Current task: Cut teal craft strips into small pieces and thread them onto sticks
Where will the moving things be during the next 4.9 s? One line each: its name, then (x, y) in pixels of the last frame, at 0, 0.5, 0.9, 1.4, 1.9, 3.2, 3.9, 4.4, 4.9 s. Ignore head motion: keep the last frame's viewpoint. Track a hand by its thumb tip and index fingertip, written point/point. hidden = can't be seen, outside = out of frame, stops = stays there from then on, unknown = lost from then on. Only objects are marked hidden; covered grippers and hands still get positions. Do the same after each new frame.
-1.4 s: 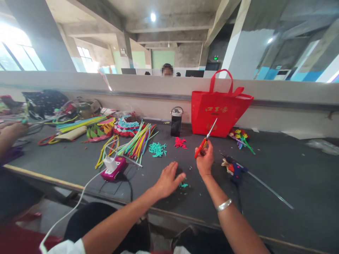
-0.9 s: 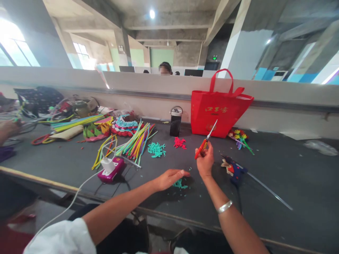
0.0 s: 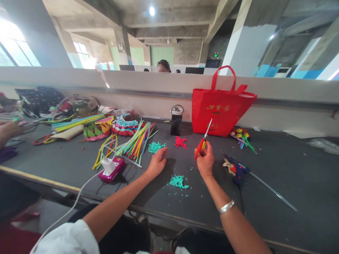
red and yellow scissors: (203, 140) (204, 140) (204, 141) (205, 142) (204, 141) (203, 141) (205, 140) (203, 142) (197, 144)
left hand: (165, 160)/(170, 149) (196, 164)/(197, 166) (192, 174)/(195, 183) (144, 174)/(143, 167) (160, 182)/(155, 170) (196, 170)/(197, 173) (178, 182)/(183, 181) (182, 186)/(184, 187) (183, 151)/(183, 147)
right hand: (197, 150)/(205, 141) (198, 150)/(206, 141) (197, 150)/(205, 141) (197, 150)/(206, 143) (197, 150)/(205, 142) (197, 150)/(205, 142) (198, 149)/(206, 141) (196, 150)/(204, 140) (191, 150)/(196, 143)

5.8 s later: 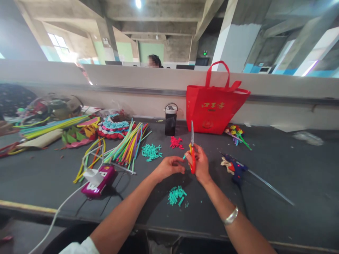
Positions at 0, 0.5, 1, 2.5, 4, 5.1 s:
red and yellow scissors: (192, 147) (186, 150) (178, 157) (176, 159) (185, 152) (187, 153)
small teal strip piece: (184, 157) (180, 160) (167, 146) (167, 147) (178, 157) (175, 153)
left hand: (186, 169)/(185, 163) (182, 162)/(180, 162) (169, 149)/(169, 149) (169, 151)/(168, 152) (178, 160)/(178, 163) (175, 156)/(174, 158)
right hand: (187, 154)/(190, 146) (182, 157)/(186, 147) (175, 163)/(180, 151) (173, 164)/(177, 154) (181, 156)/(186, 149) (181, 156)/(186, 149)

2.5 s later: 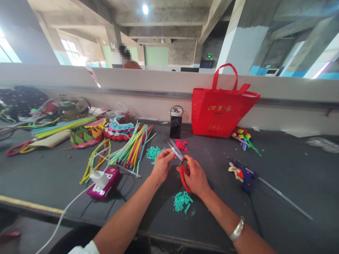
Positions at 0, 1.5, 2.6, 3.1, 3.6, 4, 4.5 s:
red and yellow scissors: (182, 162) (192, 156) (194, 157) (181, 164) stops
small teal strip piece: (174, 150) (185, 161) (182, 156) (175, 150) stops
left hand: (176, 154)/(175, 155) (184, 163)/(184, 167) (182, 160)/(181, 161) (176, 154)/(176, 158) (177, 154)/(176, 157) (176, 154)/(176, 157) (174, 152)/(174, 155)
right hand: (179, 168)/(183, 157) (188, 160)/(192, 152) (188, 160)/(192, 153) (179, 168)/(183, 157) stops

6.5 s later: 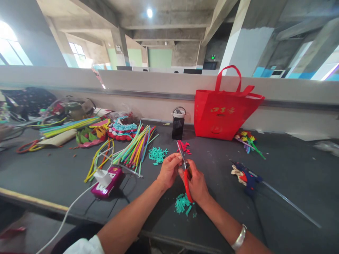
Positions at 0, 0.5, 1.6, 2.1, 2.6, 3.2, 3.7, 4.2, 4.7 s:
red and yellow scissors: (185, 167) (196, 162) (200, 161) (184, 165) (185, 165) (186, 166) (197, 160) stops
small teal strip piece: (182, 155) (184, 155) (189, 163) (177, 154) (178, 153) (179, 153) (169, 149) hidden hidden
left hand: (182, 158)/(181, 162) (184, 158)/(183, 160) (189, 165)/(188, 167) (178, 154)/(178, 160) (179, 155)/(179, 160) (178, 155)/(179, 159) (168, 152)/(169, 153) (170, 155)/(171, 154) (182, 195)/(183, 193)
right hand: (181, 171)/(183, 162) (189, 163)/(194, 156) (192, 162)/(196, 153) (184, 169)/(185, 159) (184, 169)/(185, 160) (183, 168)/(184, 161) (192, 160)/(193, 158) (195, 162)/(195, 158) (197, 162)/(196, 158)

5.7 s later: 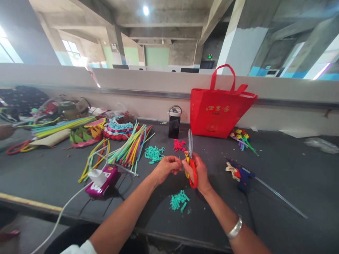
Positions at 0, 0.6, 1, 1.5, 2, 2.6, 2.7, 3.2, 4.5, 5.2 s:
red and yellow scissors: (191, 159) (192, 158) (192, 158) (188, 160) (182, 163) (182, 164) (182, 164) (182, 164) (184, 162) (180, 165)
small teal strip piece: (182, 163) (183, 164) (182, 162) (174, 150) stops
left hand: (182, 166)/(181, 167) (183, 167)/(183, 168) (183, 165)/(182, 165) (175, 154)/(174, 154) (174, 154)/(174, 155) (175, 155)/(174, 154) (175, 155)/(174, 154) (176, 156)/(174, 155) (176, 156)/(176, 157) (174, 154)/(174, 157)
right hand: (185, 161)/(187, 153) (186, 161)/(188, 153) (185, 161)/(188, 153) (186, 162)/(187, 154) (183, 167)/(181, 157) (181, 166)/(181, 158) (181, 166)/(180, 158) (180, 167)/(179, 159) (181, 164)/(182, 159) (179, 167)/(179, 158)

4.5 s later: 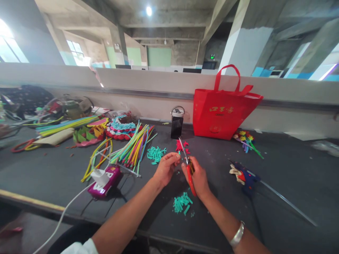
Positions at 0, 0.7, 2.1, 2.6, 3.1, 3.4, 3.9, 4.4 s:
red and yellow scissors: (188, 164) (183, 166) (193, 160) (198, 159) (196, 159) (186, 164) (182, 167) (183, 167)
small teal strip piece: (179, 153) (177, 152) (183, 157) (187, 164) (185, 164) (175, 150) (175, 151) (177, 153)
left hand: (180, 157)/(179, 158) (177, 155)/(177, 158) (182, 160)/(181, 162) (183, 163)/(185, 167) (185, 166)/(184, 167) (176, 154)/(175, 158) stops
right hand: (184, 165)/(185, 160) (182, 169)/(183, 159) (186, 161)/(189, 156) (190, 160)/(192, 154) (189, 162)/(191, 154) (182, 166)/(184, 158) (182, 170)/(181, 160) (181, 169)/(180, 162)

